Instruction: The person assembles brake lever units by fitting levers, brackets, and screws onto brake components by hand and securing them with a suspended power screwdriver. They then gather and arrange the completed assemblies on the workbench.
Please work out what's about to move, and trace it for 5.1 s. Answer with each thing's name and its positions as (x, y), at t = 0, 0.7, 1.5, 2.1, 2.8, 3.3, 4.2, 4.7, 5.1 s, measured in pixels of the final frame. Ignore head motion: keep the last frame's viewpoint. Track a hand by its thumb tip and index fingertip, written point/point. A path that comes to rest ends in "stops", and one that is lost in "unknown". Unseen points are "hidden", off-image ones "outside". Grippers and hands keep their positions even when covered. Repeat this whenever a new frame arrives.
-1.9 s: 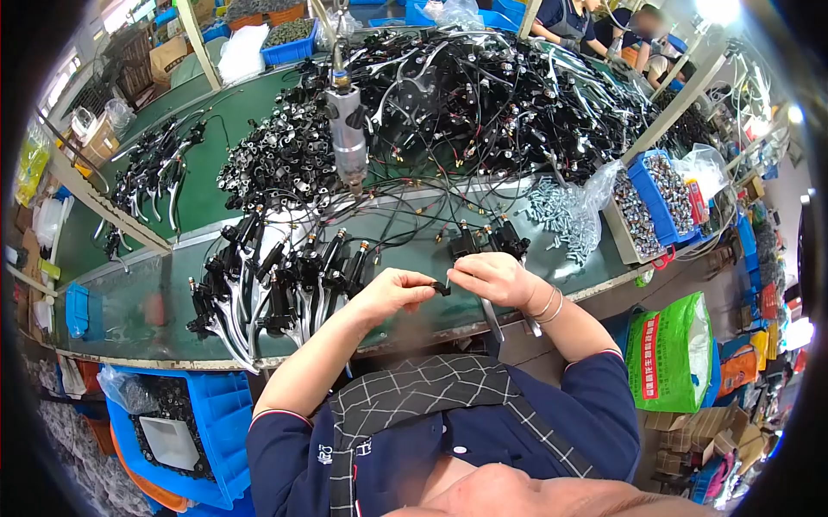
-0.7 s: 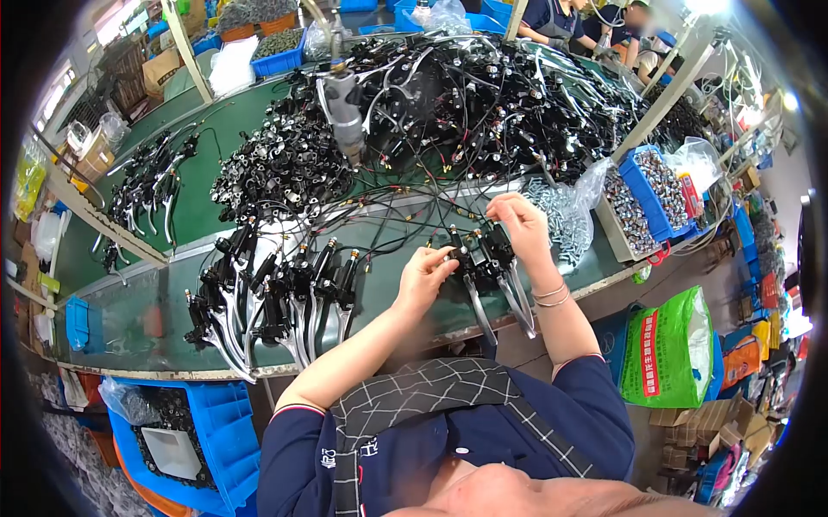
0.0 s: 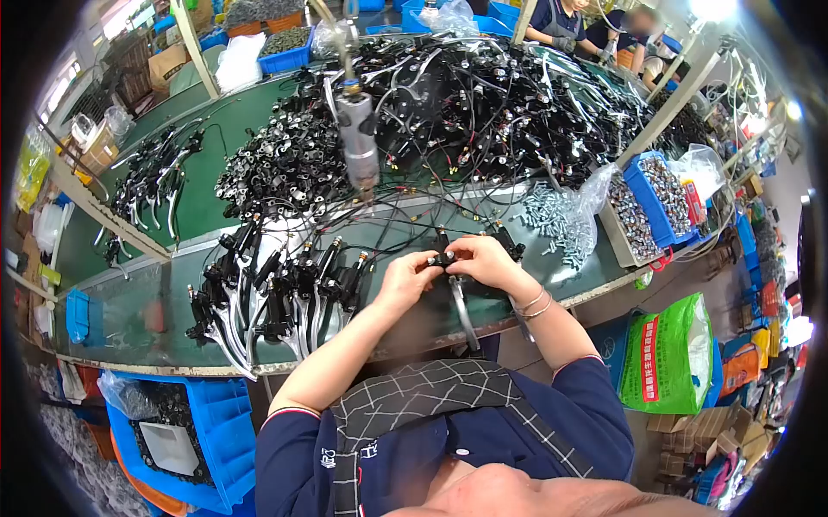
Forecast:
grey suspended power screwdriver: (358, 140) (393, 118) (436, 171) (431, 175) (437, 176) (455, 190) (431, 138) (430, 121) (322, 135)
black brake unit with silver lever: (452, 275) (436, 275) (440, 271) (438, 272) (437, 271) (436, 273) (369, 286) (369, 286) hidden
left hand: (439, 271)/(442, 258) (431, 269)/(431, 257) (433, 266)/(435, 257) (431, 266)/(434, 260) (431, 269)/(434, 260) (430, 270)/(433, 259) (332, 210)/(339, 205) (328, 143)/(321, 140) (398, 246)/(409, 233)
right hand: (450, 270)/(451, 255) (388, 117)/(395, 87) (422, 181)/(420, 169) (415, 186)/(414, 178) (414, 188)/(413, 175) (434, 199)/(431, 182) (406, 152)/(410, 140) (410, 135)/(415, 118) (544, 238)/(540, 231)

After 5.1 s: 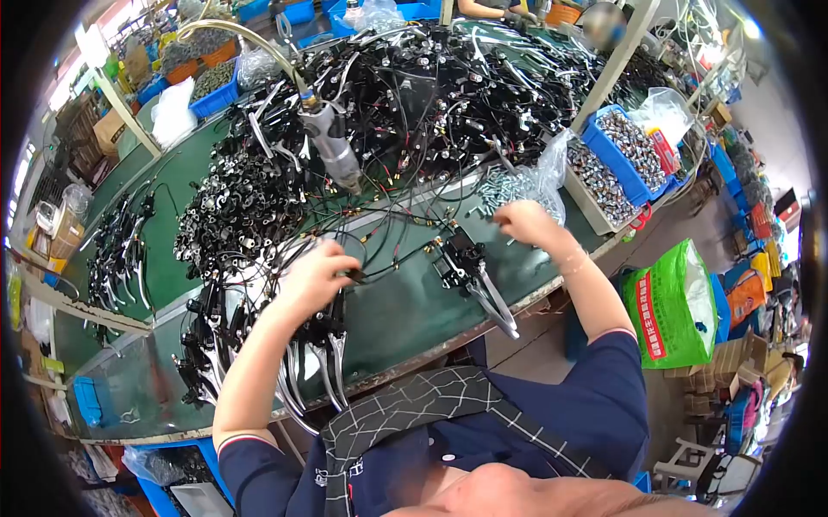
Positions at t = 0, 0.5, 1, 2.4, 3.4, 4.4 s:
grey suspended power screwdriver: (333, 145) (333, 145) (333, 145) (333, 145) (333, 145) (244, 194)
black brake unit with silver lever: (459, 273) (459, 273) (459, 273) (441, 285) (400, 292) (404, 297)
small black clamp bracket: (354, 273) (394, 294) (412, 278) (427, 289) (394, 286) (391, 293)
small silver screw: hidden hidden (483, 216) (433, 276) (404, 280) hidden
left hand: (346, 279)/(354, 264) (369, 268)/(381, 249) (418, 288)/(409, 276) (434, 299)/(431, 284) (400, 294)/(397, 287) (400, 294)/(396, 295)
right hand: (505, 229)/(500, 221) (474, 211)/(473, 208) (485, 222)/(482, 214) (435, 278)/(434, 270) (415, 278)/(409, 265) (232, 228)/(235, 205)

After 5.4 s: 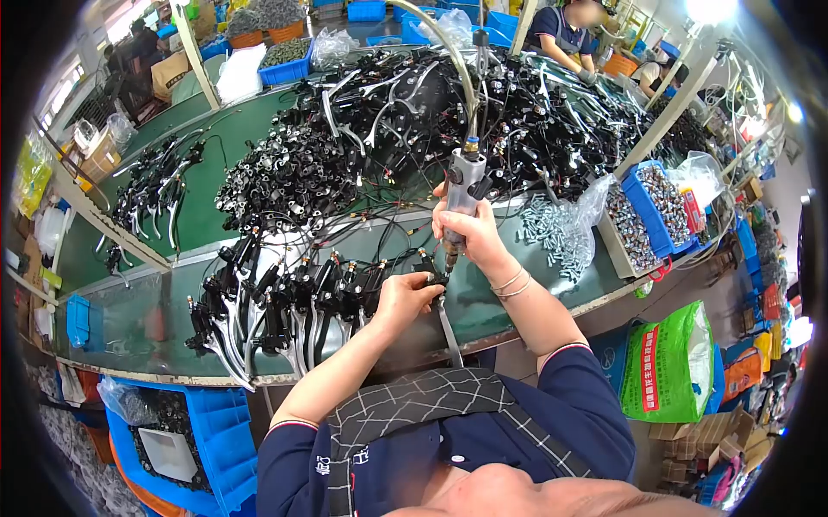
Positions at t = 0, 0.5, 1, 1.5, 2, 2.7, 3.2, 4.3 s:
grey suspended power screwdriver: (461, 198) (452, 201) (464, 204) (470, 201) (457, 206) (459, 213) (445, 205) (418, 213)
right hand: (442, 217)/(436, 197) (435, 220)/(430, 199) (444, 218)/(441, 197) (448, 216)/(444, 197) (437, 223)/(432, 203) (435, 227)/(432, 207) (425, 223)/(422, 200) (411, 229)/(407, 206)

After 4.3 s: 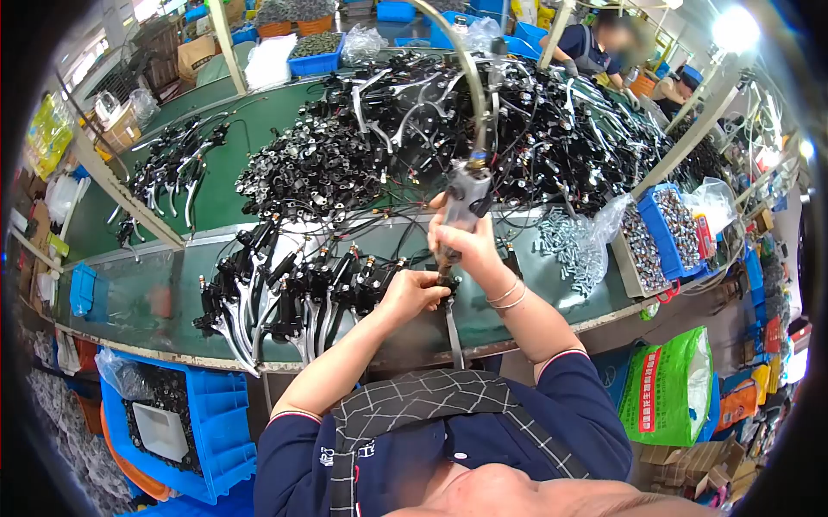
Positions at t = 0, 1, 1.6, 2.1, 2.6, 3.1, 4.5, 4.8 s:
grey suspended power screwdriver: (462, 211) (470, 128) (450, 128) stops
black brake unit with silver lever: (448, 292) (407, 264) stops
black brake unit with silver lever: (511, 265) (511, 265) (511, 265) (511, 265) (511, 265) (501, 283) (484, 292) (476, 285)
small black clamp bracket: hidden hidden hidden (455, 263) (491, 271) (488, 275) (476, 282) (472, 273)
small silver screw: hidden hidden hidden hidden (532, 266) (503, 283) (472, 273) hidden
left hand: (447, 290)/(442, 295) (331, 213)/(327, 215) (327, 187)/(319, 187) (462, 285)/(462, 279) (493, 280)/(497, 264) (493, 282)/(489, 269) (474, 292)/(469, 283) (468, 286)/(466, 276)
right hand: (438, 228)/(436, 206) (449, 175)/(457, 151) (544, 256)/(545, 252) (528, 234)/(526, 231) (529, 269)/(528, 262) (503, 284)/(501, 279) (476, 272)/(478, 267) (481, 267)/(477, 249)

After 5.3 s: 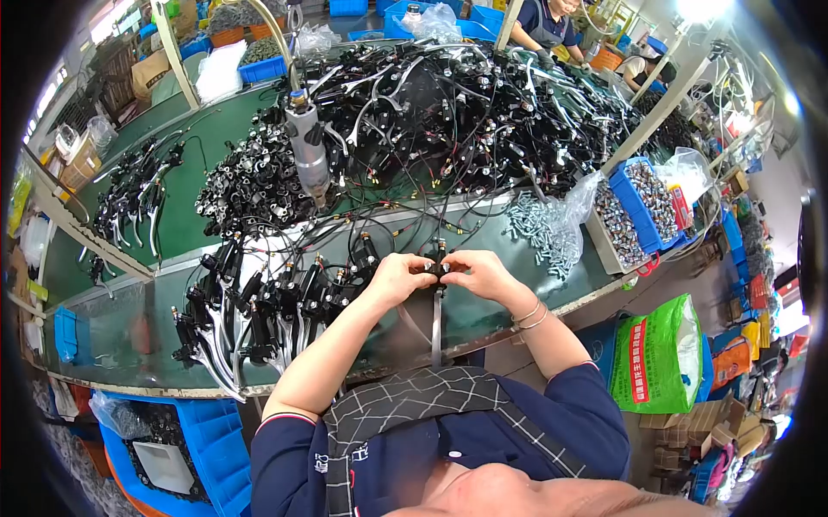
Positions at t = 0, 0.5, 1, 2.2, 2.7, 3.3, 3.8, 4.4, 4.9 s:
grey suspended power screwdriver: (308, 151) (345, 150) (470, 199) (469, 208) (451, 216) (163, 208) stops
black brake unit with silver lever: (439, 278) (443, 284) (445, 284) (444, 286) (444, 286) (415, 289) (397, 274) hidden hidden
bunch of black and silver brake levers: (212, 319) (212, 319) (212, 319) (212, 319) (212, 319) (212, 319) (208, 323) (199, 305) (147, 194)
bunch of black and silver brake levers: hidden hidden hidden hidden hidden (353, 298) (353, 298) (355, 291) (356, 279)
left hand: (431, 281)/(432, 268) (433, 285)/(432, 269) (438, 287)/(437, 270) (435, 287)/(436, 272) (437, 292)/(433, 283) (290, 288)/(276, 269) (218, 358)/(201, 362) (211, 327)/(218, 321) (164, 207)/(165, 209)
right hand: (445, 280)/(445, 266) (334, 189)/(338, 149) (447, 216)/(446, 190) (443, 222)/(444, 200) (426, 222)/(427, 201) (449, 273)/(469, 255) (415, 310)/(415, 304) (391, 316)/(394, 304) (395, 320)/(399, 302)

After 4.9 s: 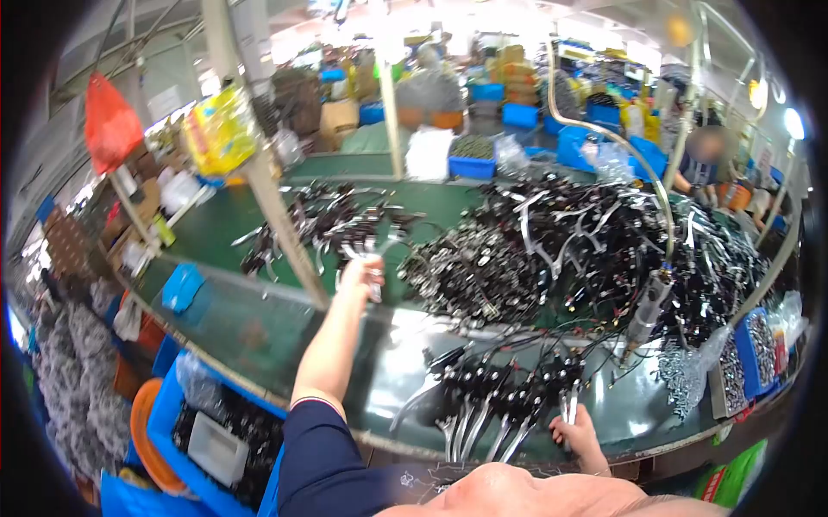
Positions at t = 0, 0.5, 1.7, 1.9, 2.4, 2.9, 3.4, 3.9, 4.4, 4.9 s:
bunch of black and silver brake levers: (358, 235) (338, 216) (338, 216) (338, 216) (338, 216) hidden hidden hidden hidden hidden
bunch of black and silver brake levers: (453, 388) (453, 388) (451, 387) (438, 346) (437, 356) (341, 213) (327, 217) (327, 217) (327, 217) hidden
bunch of black and silver brake levers: (546, 385) (555, 383) (555, 406) (553, 405) (565, 408) (562, 390) (556, 392) (526, 398) (373, 258) (338, 208)
left hand: (376, 256)/(375, 259) (379, 381)/(384, 378) (452, 434)/(449, 432) (430, 391)/(431, 383) (428, 390)/(424, 389) (351, 227)/(349, 234) (507, 426)/(509, 426) (533, 432)/(533, 434) (397, 294)/(397, 299) (354, 225)/(338, 221)
right hand: (559, 426)/(565, 412) (559, 420)/(557, 415) (555, 419)/(537, 426) (548, 422)/(530, 423) (570, 435)/(565, 440) (569, 427)/(540, 423) (555, 416)/(537, 418) (529, 454)/(535, 428) (555, 418)/(556, 408) (559, 408)/(558, 404)

